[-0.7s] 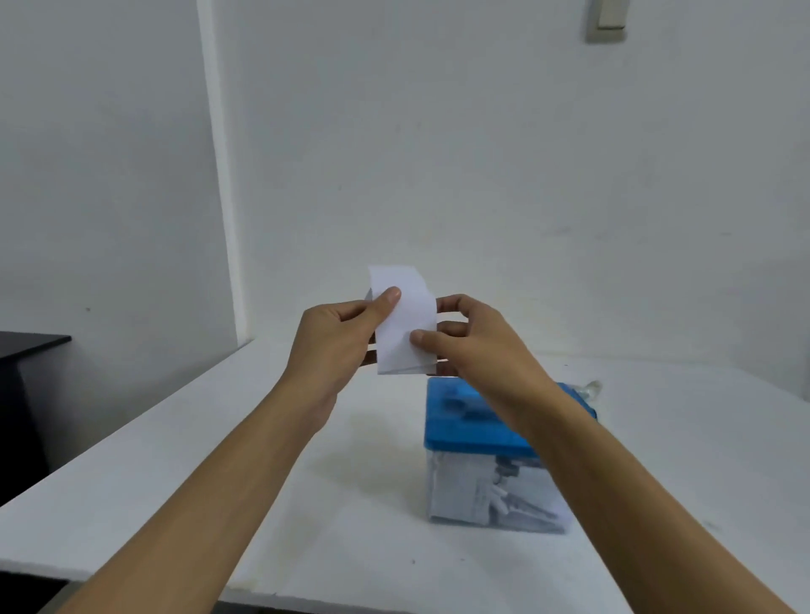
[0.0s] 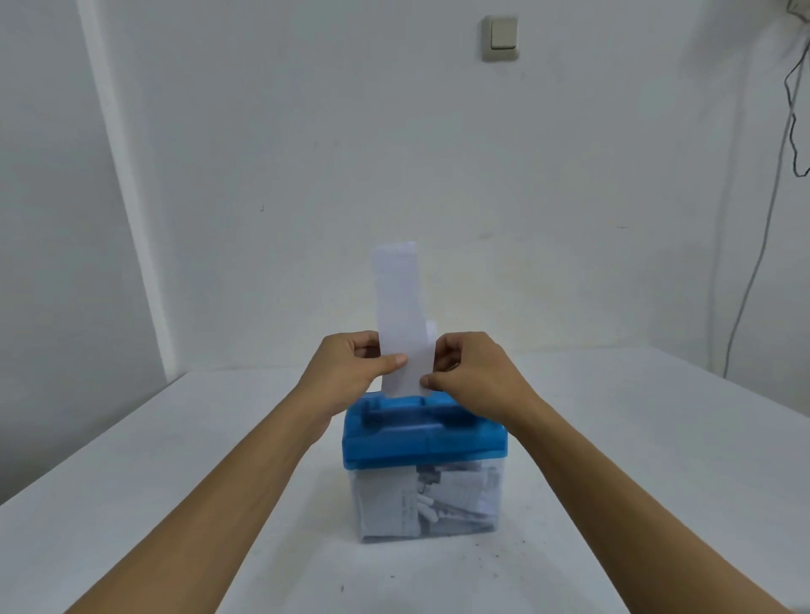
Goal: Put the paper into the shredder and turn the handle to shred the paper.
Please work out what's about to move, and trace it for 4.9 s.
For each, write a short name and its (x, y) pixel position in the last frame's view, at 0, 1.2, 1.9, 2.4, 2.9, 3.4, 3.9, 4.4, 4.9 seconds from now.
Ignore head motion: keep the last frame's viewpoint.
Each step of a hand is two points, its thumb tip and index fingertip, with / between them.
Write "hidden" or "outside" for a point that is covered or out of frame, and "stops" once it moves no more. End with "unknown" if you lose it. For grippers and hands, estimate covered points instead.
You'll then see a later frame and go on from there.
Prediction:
folded white paper strip: (404, 324) (395, 386) (393, 389) (395, 393) (399, 380) (403, 366) (401, 365) (398, 383) (403, 388)
left hand: (403, 351)/(397, 333) (392, 394)/(386, 392) (390, 397)/(384, 393) (436, 414)/(400, 392) (432, 415)/(413, 395) (431, 411)/(406, 391) (432, 415)/(411, 392) (438, 419)/(407, 402) (439, 415)/(407, 406)
right hand: (418, 379)/(421, 363) (510, 381)/(476, 351) (481, 478)/(479, 434) (526, 474)/(525, 463) (482, 372)/(490, 364) (520, 466)/(533, 475) (491, 396)/(492, 405) (519, 421)/(537, 434) (502, 433)/(495, 449)

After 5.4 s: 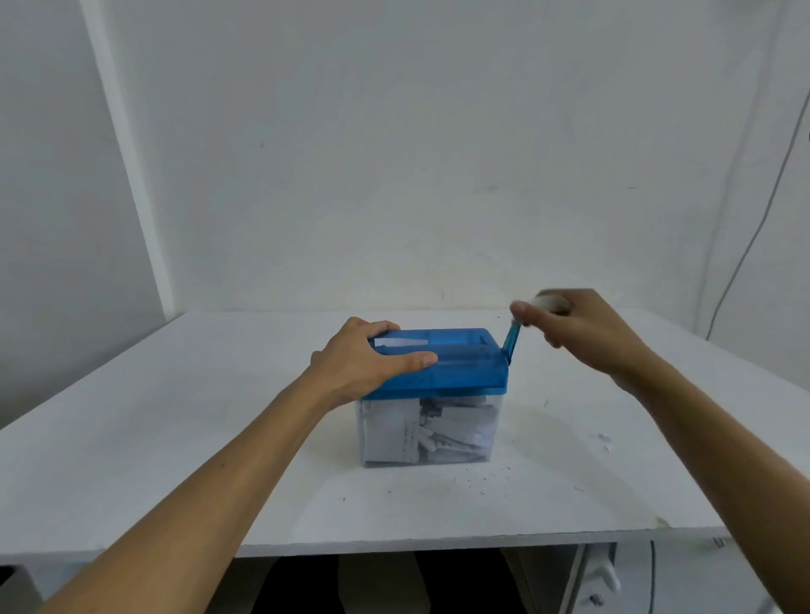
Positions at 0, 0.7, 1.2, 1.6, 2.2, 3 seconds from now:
blue-lidded hand-crank paper shredder: (430, 396) (431, 397) (432, 396) (431, 397) (430, 397) (461, 337)
left hand: (442, 353)/(411, 342) (436, 348)/(404, 336) (438, 352)/(405, 340) (438, 352)/(410, 345) (408, 331)/(378, 295) (448, 342)/(419, 288)
right hand: (510, 301)/(523, 328) (506, 390)/(502, 415) (536, 331)/(541, 336) (492, 356)/(492, 364) (511, 386)/(512, 351) (501, 340)/(513, 308)

